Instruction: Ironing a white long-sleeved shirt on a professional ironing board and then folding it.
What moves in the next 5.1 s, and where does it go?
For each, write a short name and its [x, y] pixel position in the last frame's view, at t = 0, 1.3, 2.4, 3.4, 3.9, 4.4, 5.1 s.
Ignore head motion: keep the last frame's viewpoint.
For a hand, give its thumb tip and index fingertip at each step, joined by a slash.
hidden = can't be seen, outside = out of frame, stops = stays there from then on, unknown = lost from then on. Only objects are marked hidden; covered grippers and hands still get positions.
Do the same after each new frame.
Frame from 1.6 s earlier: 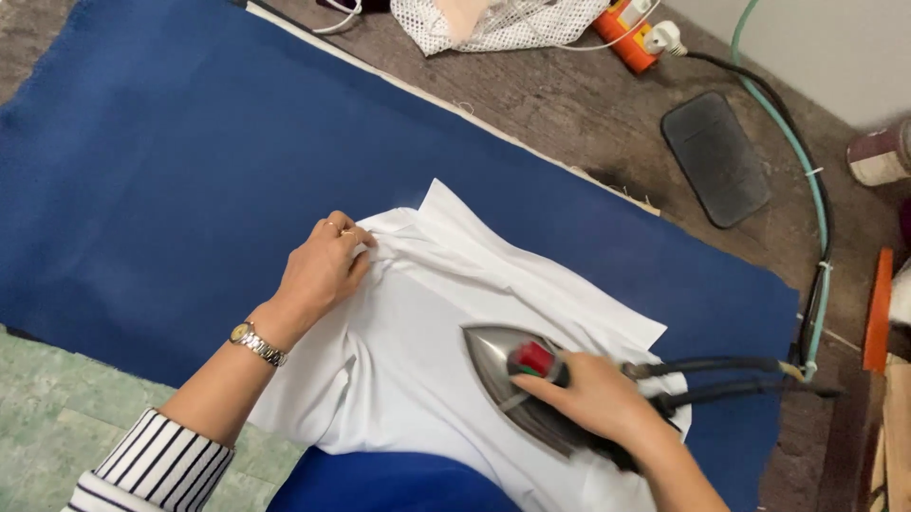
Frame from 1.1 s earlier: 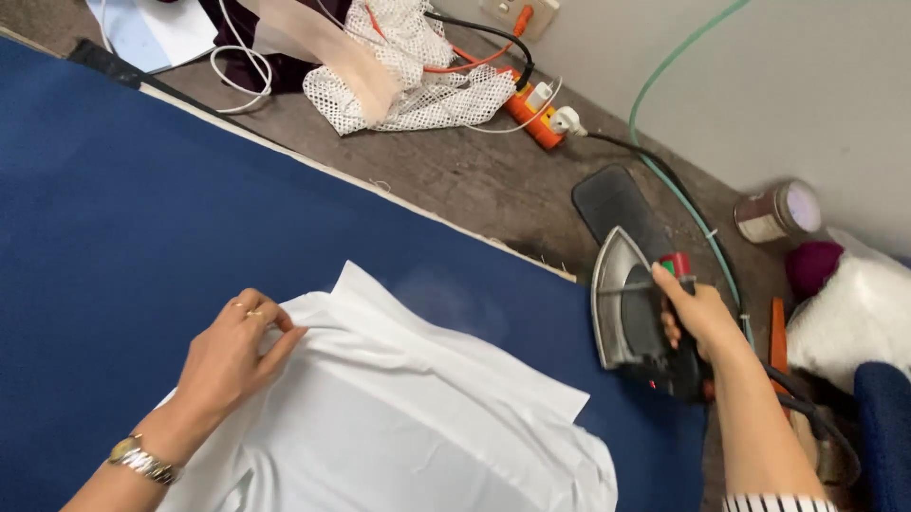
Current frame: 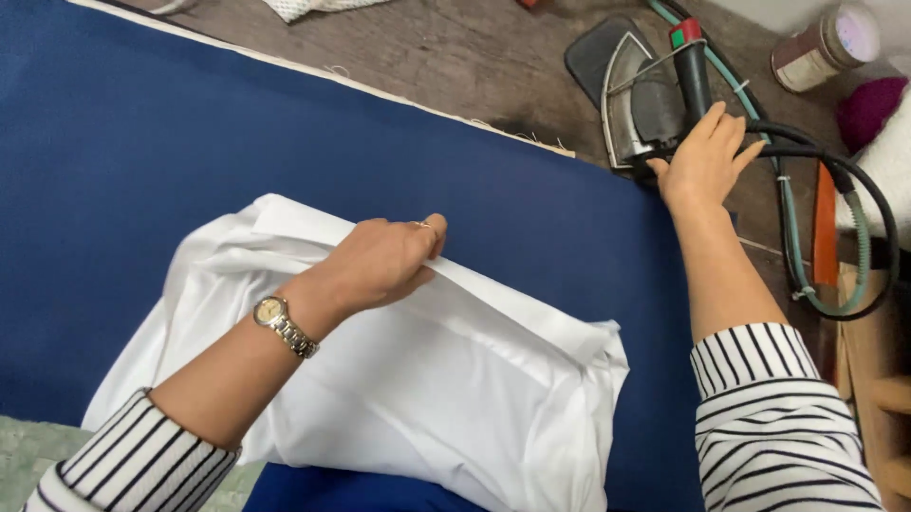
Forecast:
white long-sleeved shirt: [391, 356] outside [415, 430] [383, 324] [400, 315] [396, 313] [401, 305]
left hand: [419, 271]/[423, 257] outside outside/[77, 266] [306, 138]/[278, 76] [247, 128]/[254, 89] [298, 317]/[313, 308] [323, 256]/[336, 219]
right hand: [654, 163]/[722, 105] outside outside [530, 370]/[594, 353] [621, 279]/[633, 277] [499, 355]/[504, 327] [477, 292]/[495, 258]

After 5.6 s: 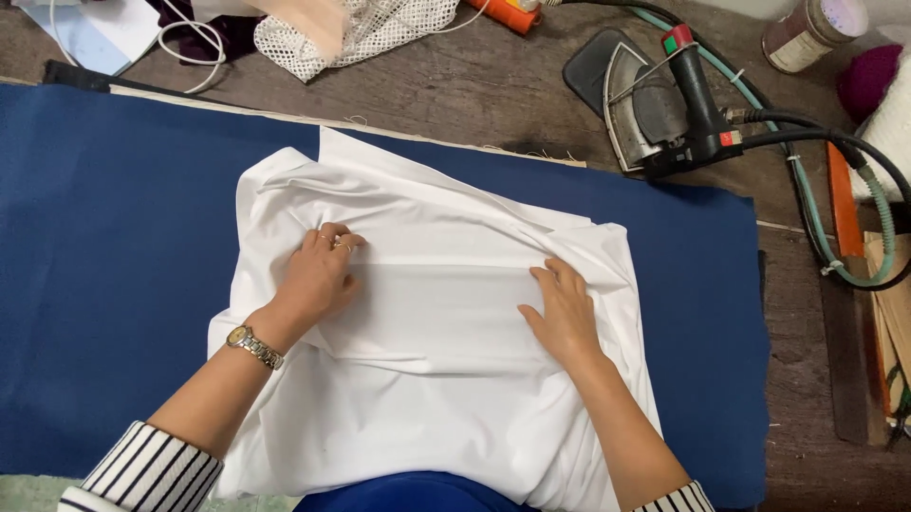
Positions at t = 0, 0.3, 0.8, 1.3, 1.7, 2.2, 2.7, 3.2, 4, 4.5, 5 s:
steam iron with black handle: [665, 111] [665, 111] [665, 111] [661, 109] [670, 116] [655, 135] [503, 273] [435, 280] [609, 276] [675, 135] [667, 130]
left hand: [346, 282]/[357, 246] [401, 357]/[407, 331] [387, 411]/[378, 411] [436, 309]/[436, 278] [481, 387]/[486, 344] [361, 349]/[364, 335] [336, 300]/[334, 265] [299, 289]/[313, 255] [295, 294]/[312, 260] [357, 214]/[366, 187] [426, 196]/[434, 179]
right hand: [525, 309]/[536, 273] [507, 335]/[518, 300] [510, 383]/[523, 380] [686, 119]/[713, 97] [670, 63]/[713, 60] [637, 72]/[670, 92] [455, 253]/[485, 253] [378, 294]/[411, 261] [585, 238]/[589, 241] [660, 75]/[681, 93] [665, 170]/[729, 109]

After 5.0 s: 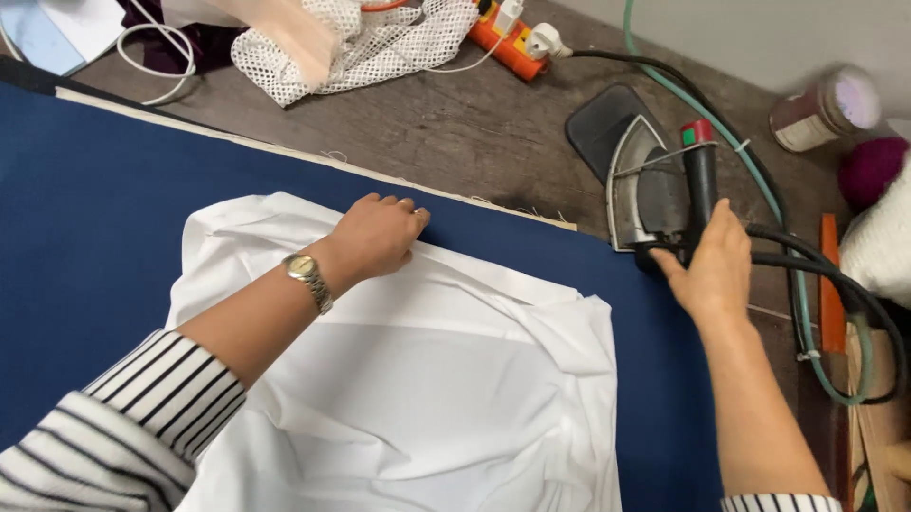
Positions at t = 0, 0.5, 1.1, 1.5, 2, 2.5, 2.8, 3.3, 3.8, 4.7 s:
white long-sleeved shirt: [406, 363] [410, 429] outside outside outside outside outside outside outside outside
steam iron with black handle: [662, 196] [652, 179] [649, 178] [652, 189] [652, 189] hidden hidden hidden hidden hidden
left hand: [400, 248]/[412, 230] [459, 314]/[423, 304] outside unknown
right hand: [655, 252]/[728, 202] [653, 247]/[720, 198] [649, 276]/[724, 204] outside outside outside outside unknown

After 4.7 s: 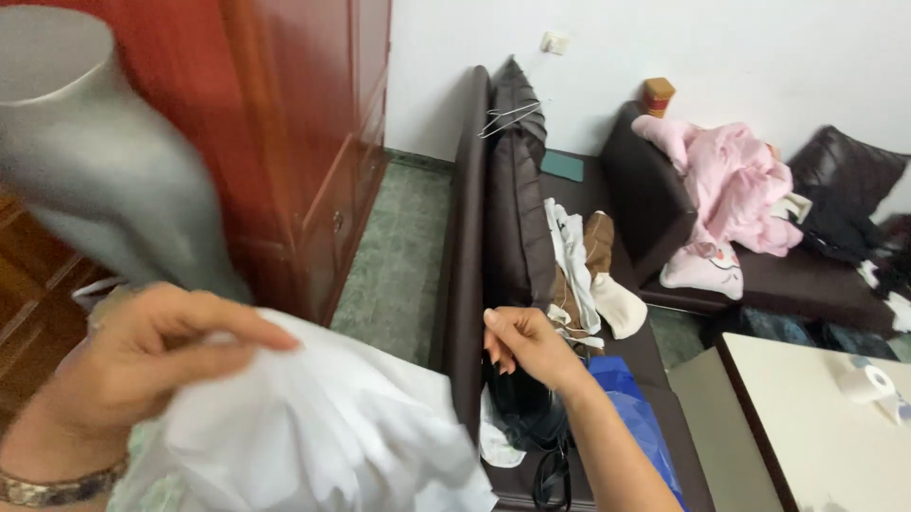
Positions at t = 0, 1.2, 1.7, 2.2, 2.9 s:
white long-sleeved shirt: [320, 427] [429, 63] [467, 49] [450, 2] outside
thin silver clothes hanger: [510, 118] [510, 118] [510, 118] [511, 119] [539, 82]
left hand: [250, 356]/[288, 349] [435, 22]/[436, 10] [454, 17]/[454, 22] outside outside
right hand: [487, 313]/[490, 350] [459, 43]/[458, 2] [511, 47]/[506, 39] [499, 92]/[499, 99] [531, 35]/[535, 39]

